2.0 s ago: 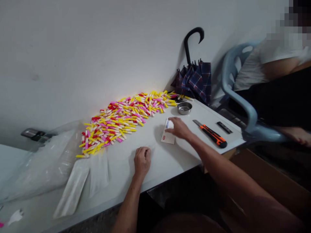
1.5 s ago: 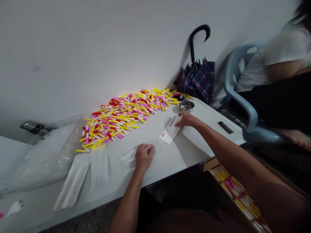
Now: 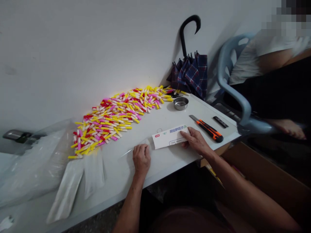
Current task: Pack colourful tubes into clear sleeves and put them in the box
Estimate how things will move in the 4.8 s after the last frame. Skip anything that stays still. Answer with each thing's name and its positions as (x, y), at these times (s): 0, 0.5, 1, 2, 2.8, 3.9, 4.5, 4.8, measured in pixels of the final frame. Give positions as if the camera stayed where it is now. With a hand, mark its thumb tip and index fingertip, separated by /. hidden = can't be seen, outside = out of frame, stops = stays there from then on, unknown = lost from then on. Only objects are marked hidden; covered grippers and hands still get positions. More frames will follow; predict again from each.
white printed card: (171, 137) (166, 139) (145, 145) (143, 147) (143, 146) (140, 150) stops
clear plastic sleeve: (135, 151) (135, 151) (128, 159) (128, 161) (127, 162) (127, 162) (126, 161) (123, 162)
yellow and white tube: hidden hidden hidden (144, 126) (151, 126) (140, 150) (140, 153) hidden
left hand: (148, 147)/(149, 147) (148, 147)/(150, 147) (139, 150)/(141, 150) (138, 150)/(141, 150) stops
right hand: (180, 131)/(183, 135) (175, 133)/(177, 136) (150, 140)/(152, 141) (148, 124)/(146, 123) (154, 128)/(152, 125) (145, 150)/(141, 144) (143, 152)/(138, 139) (139, 154)/(136, 142)

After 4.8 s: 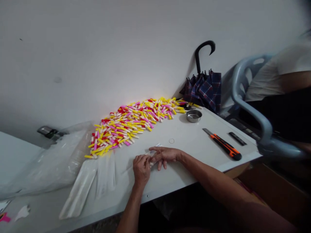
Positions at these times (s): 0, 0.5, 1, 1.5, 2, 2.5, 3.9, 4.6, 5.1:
yellow and white tube: hidden hidden (162, 133) (163, 141) (152, 155) (151, 161) hidden hidden hidden
yellow and white tube: hidden hidden hidden hidden hidden hidden hidden (144, 133) (152, 157)
right hand: (153, 161)/(149, 149) (149, 129)/(148, 128) (162, 135)/(160, 132) (165, 142)/(165, 142) (159, 155)/(155, 153) (157, 161)/(152, 153) (151, 160)/(149, 155) (148, 135)/(149, 136) (158, 155)/(158, 157)

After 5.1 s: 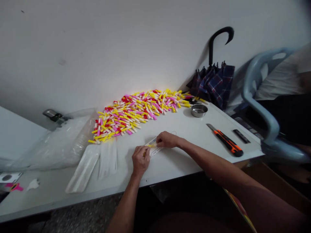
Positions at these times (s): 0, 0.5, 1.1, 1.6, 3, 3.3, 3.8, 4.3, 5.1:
white printed card: (154, 148) (153, 147) (155, 147) (155, 147) (153, 149) (152, 148) (148, 152) (151, 149) (155, 146)
yellow and white tube: (153, 146) (151, 153) hidden hidden hidden hidden (147, 152) hidden hidden
yellow and white tube: hidden hidden hidden (144, 122) (151, 147) (151, 151) (150, 150) hidden hidden
left hand: (148, 149)/(150, 149) (149, 148)/(150, 149) (149, 148)/(151, 150) (148, 148)/(151, 150) (149, 148)/(150, 149) (149, 148)/(151, 149) (126, 145)/(128, 144) (150, 147)/(150, 150) (149, 148)/(150, 150)
right hand: (159, 145)/(159, 147) (156, 153)/(153, 147) (152, 135)/(151, 135) (147, 124)/(147, 124) (158, 146)/(155, 147) (156, 149)/(153, 145) (156, 150)/(152, 144) (156, 152)/(150, 141) (148, 120)/(147, 119)

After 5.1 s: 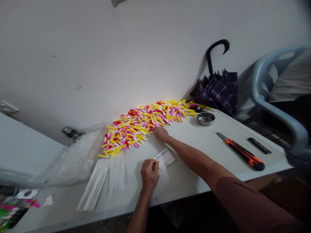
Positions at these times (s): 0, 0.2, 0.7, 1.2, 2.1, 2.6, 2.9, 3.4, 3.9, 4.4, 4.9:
pink and white tube: hidden (159, 127) (159, 128) (163, 129) (176, 138) (170, 154) (172, 157) (163, 161) (162, 162) (160, 163) hidden
right hand: (154, 132)/(153, 131) (159, 128)/(160, 127) (159, 129)/(160, 126) (162, 129)/(163, 129) (177, 138)/(174, 134) (167, 153)/(164, 147) (170, 156)/(167, 154) (166, 156)/(164, 153) (172, 165)/(165, 158) (169, 165)/(162, 159) (166, 169)/(157, 156)

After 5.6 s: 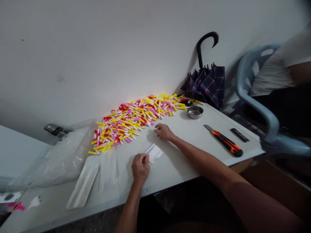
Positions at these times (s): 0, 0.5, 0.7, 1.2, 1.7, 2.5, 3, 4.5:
pink and white tube: hidden (159, 121) (166, 124) (161, 129) (154, 154) (151, 156) (152, 157) (151, 161)
right hand: (155, 131)/(155, 129) (159, 123)/(159, 123) (164, 120)/(164, 121) (164, 131)/(166, 133) (159, 153)/(159, 153) (157, 156)/(155, 157) (156, 158)/(155, 157) (157, 162)/(153, 156)

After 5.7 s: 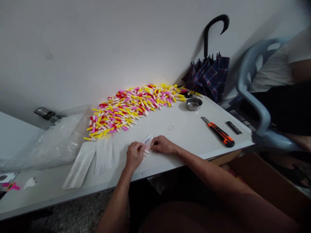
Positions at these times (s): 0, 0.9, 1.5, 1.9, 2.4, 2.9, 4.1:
red and white tube: hidden hidden hidden hidden hidden (145, 112) (143, 144)
right hand: (152, 149)/(152, 150) (146, 152)/(143, 141) (147, 151)/(144, 137) (147, 150)/(143, 138) (147, 139)/(145, 136) (144, 112)/(146, 108) (147, 143)/(144, 145)

